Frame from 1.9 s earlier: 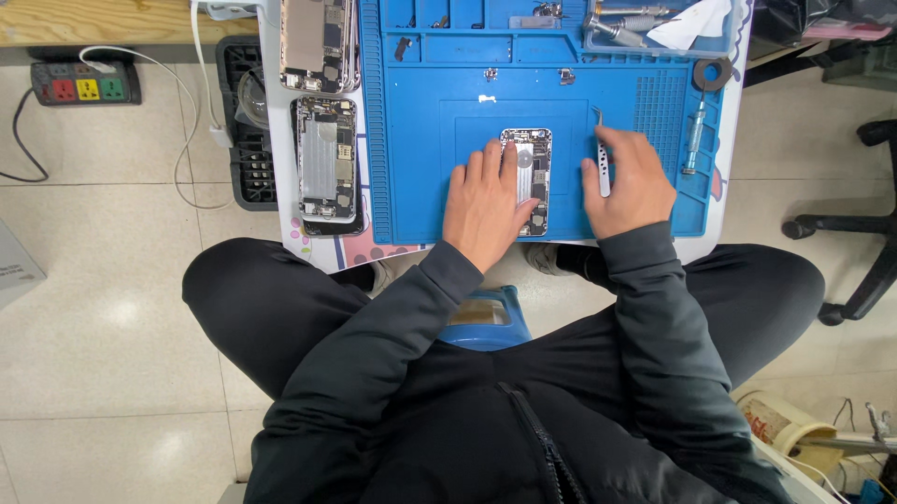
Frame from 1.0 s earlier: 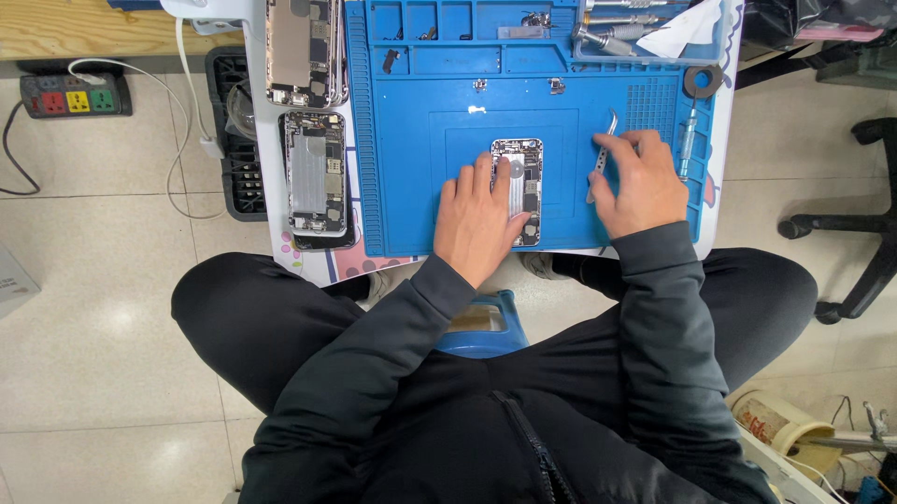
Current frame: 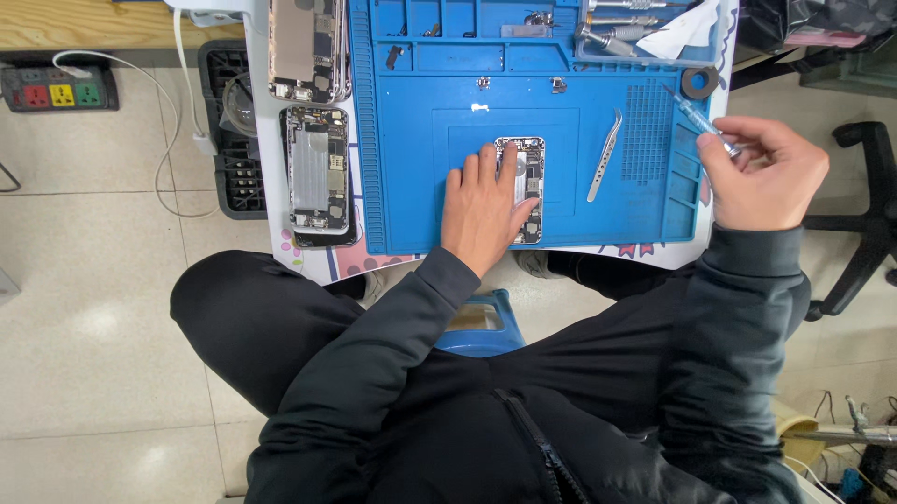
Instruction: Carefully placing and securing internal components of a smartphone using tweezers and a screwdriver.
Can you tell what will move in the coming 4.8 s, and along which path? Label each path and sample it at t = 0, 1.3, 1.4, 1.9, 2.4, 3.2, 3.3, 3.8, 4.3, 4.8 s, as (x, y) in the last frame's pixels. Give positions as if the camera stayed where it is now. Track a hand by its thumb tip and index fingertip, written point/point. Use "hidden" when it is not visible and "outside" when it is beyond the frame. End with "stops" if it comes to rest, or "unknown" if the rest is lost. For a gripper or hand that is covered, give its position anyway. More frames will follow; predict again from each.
blue and silver precision screwdriver: (704, 123) (576, 123) (561, 128) (549, 129) (538, 130) (533, 125) (531, 123) (534, 130) stops
right hand: (710, 135)/(716, 122) (554, 114)/(576, 117) (542, 119)/(560, 122) (527, 125)/(544, 126) (514, 120)/(535, 123) (529, 114)/(521, 108) (514, 117)/(526, 115) (520, 119)/(520, 110) (526, 124)/(519, 112) (518, 130)/(520, 109)

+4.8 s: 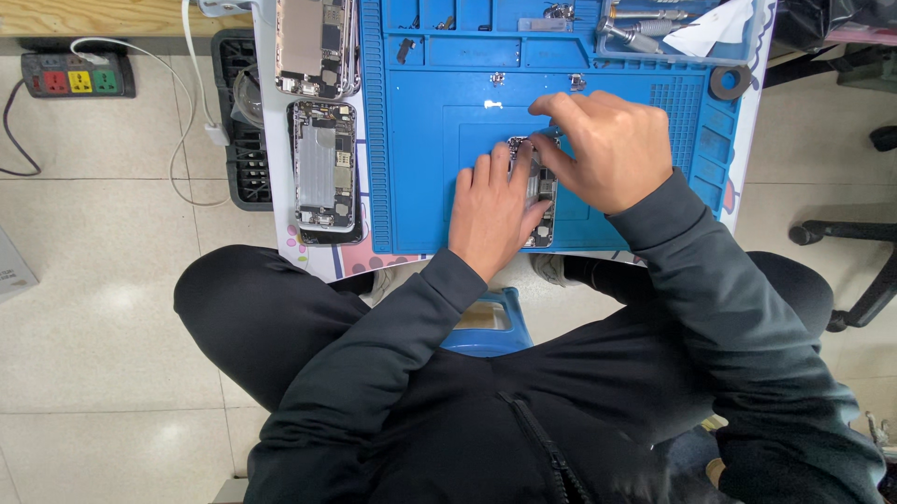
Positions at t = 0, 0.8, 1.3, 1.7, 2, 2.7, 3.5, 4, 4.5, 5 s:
blue and silver precision screwdriver: (552, 132) (558, 133) (591, 129) (587, 126) (585, 125) (585, 127) (614, 115) (602, 126) (577, 133) (574, 134)
left hand: (549, 198)/(522, 144) (549, 198)/(523, 142) (559, 201)/(527, 146) (552, 174)/(515, 132) (551, 169)/(514, 127) (549, 163)/(521, 122) (556, 169)/(522, 120) (547, 180)/(513, 130) (547, 203)/(520, 145) (547, 197)/(519, 142)
right hand: (534, 130)/(536, 107) (554, 134)/(547, 120) (581, 124)/(598, 120) (578, 123)/(595, 119) (580, 123)/(596, 119) (570, 123)/(589, 117) (597, 109)/(619, 103) (586, 112)/(611, 102) (557, 123)/(575, 112) (555, 124)/(567, 119)

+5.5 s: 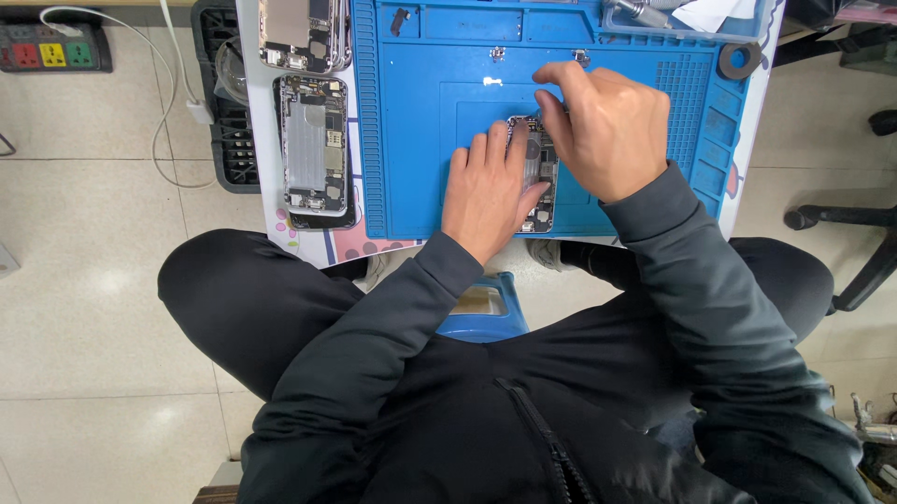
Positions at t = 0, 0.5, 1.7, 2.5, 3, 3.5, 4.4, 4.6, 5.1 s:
blue and silver precision screwdriver: (559, 108) (559, 108) (561, 110) (559, 110) (608, 93) (605, 100) (625, 98) (679, 88) (764, 105)
left hand: (548, 179)/(516, 123) (545, 180)/(517, 123) (545, 181)/(516, 124) (544, 180)/(518, 123) (544, 176)/(518, 123) (556, 153)/(526, 103) (555, 148)/(534, 96) (560, 151)/(536, 95) (555, 150)/(523, 97)
right hand: (541, 90)/(543, 78) (546, 95)/(538, 80) (546, 104)/(548, 89) (541, 113)/(554, 88) (592, 86)/(617, 76) (591, 92)/(607, 93) (602, 90)/(621, 93) (659, 81)/(665, 73) (755, 98)/(769, 75)

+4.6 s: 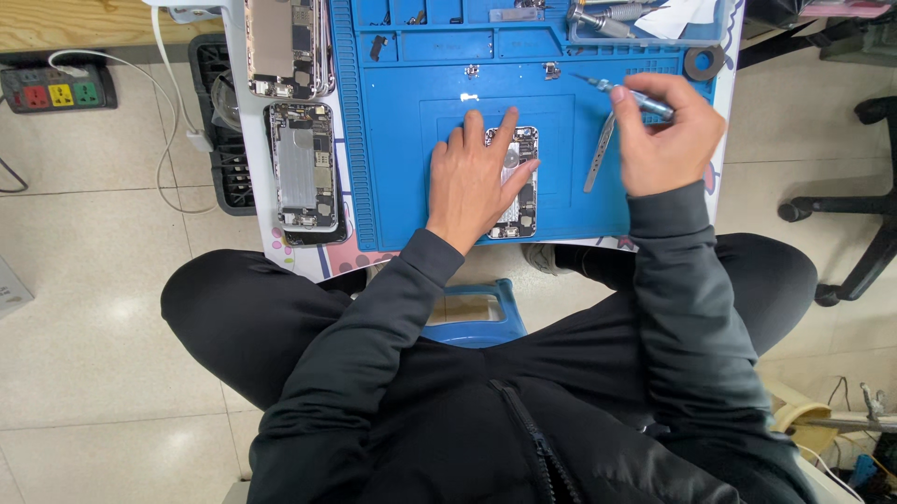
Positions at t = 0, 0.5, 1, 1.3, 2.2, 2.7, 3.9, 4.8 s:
curved metal tweezers: (600, 148) (600, 148) (600, 148) (600, 148) (578, 143) (600, 117) (533, 125) (526, 90)
blue and silver precision screwdriver: (628, 95) (719, 106) (700, 105) (684, 125) stops
left hand: (536, 159)/(509, 108) (531, 158)/(497, 111) (533, 157)/(491, 111) (530, 155)/(497, 109) (519, 185)/(490, 142) stops
right hand: (619, 88)/(625, 80) (718, 98)/(729, 76) (702, 115)/(713, 97) (681, 110)/(696, 90) (608, 148)/(579, 127) (582, 112)/(574, 103) (519, 124)/(519, 114) (512, 82)/(512, 82)

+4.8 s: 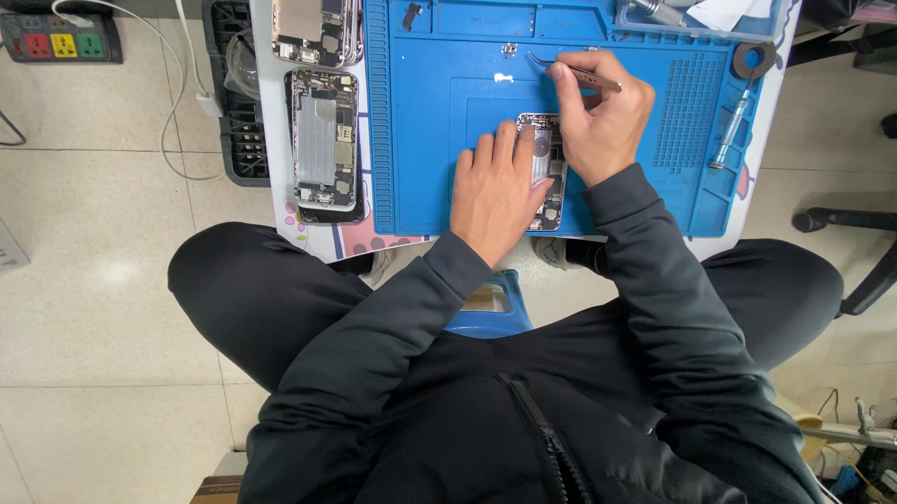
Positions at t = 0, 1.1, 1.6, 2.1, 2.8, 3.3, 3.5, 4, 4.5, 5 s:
curved metal tweezers: (577, 74) (580, 77) (574, 147) (570, 148) (579, 106) (559, 87) (556, 87) (559, 88) (558, 81) (561, 77)
right hand: (559, 64)/(557, 64) (562, 67)/(561, 65) (559, 135)/(557, 126) (557, 136)/(551, 128) (566, 98)/(564, 87) (549, 78)/(547, 72) (545, 78)/(544, 72) (548, 80)/(547, 75) (547, 72)/(545, 69) (549, 72)/(549, 66)

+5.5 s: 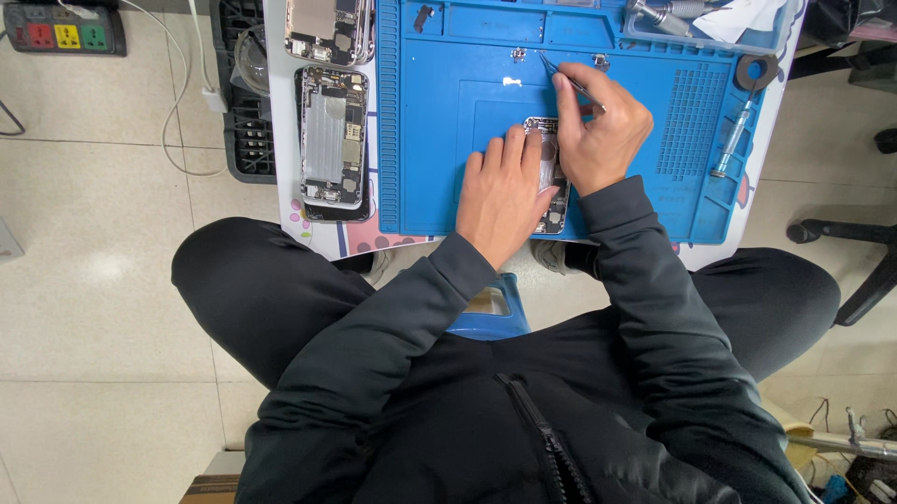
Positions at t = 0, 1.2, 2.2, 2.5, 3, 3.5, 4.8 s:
curved metal tweezers: (573, 84) (580, 83) (577, 84) (576, 87) (595, 97) (592, 126) (602, 117)
right hand: (561, 76)/(559, 71) (569, 73)/(566, 66) (565, 75)/(564, 67) (564, 76)/(558, 74) (576, 85)/(574, 78) (581, 113)/(577, 107) (591, 104)/(584, 97)

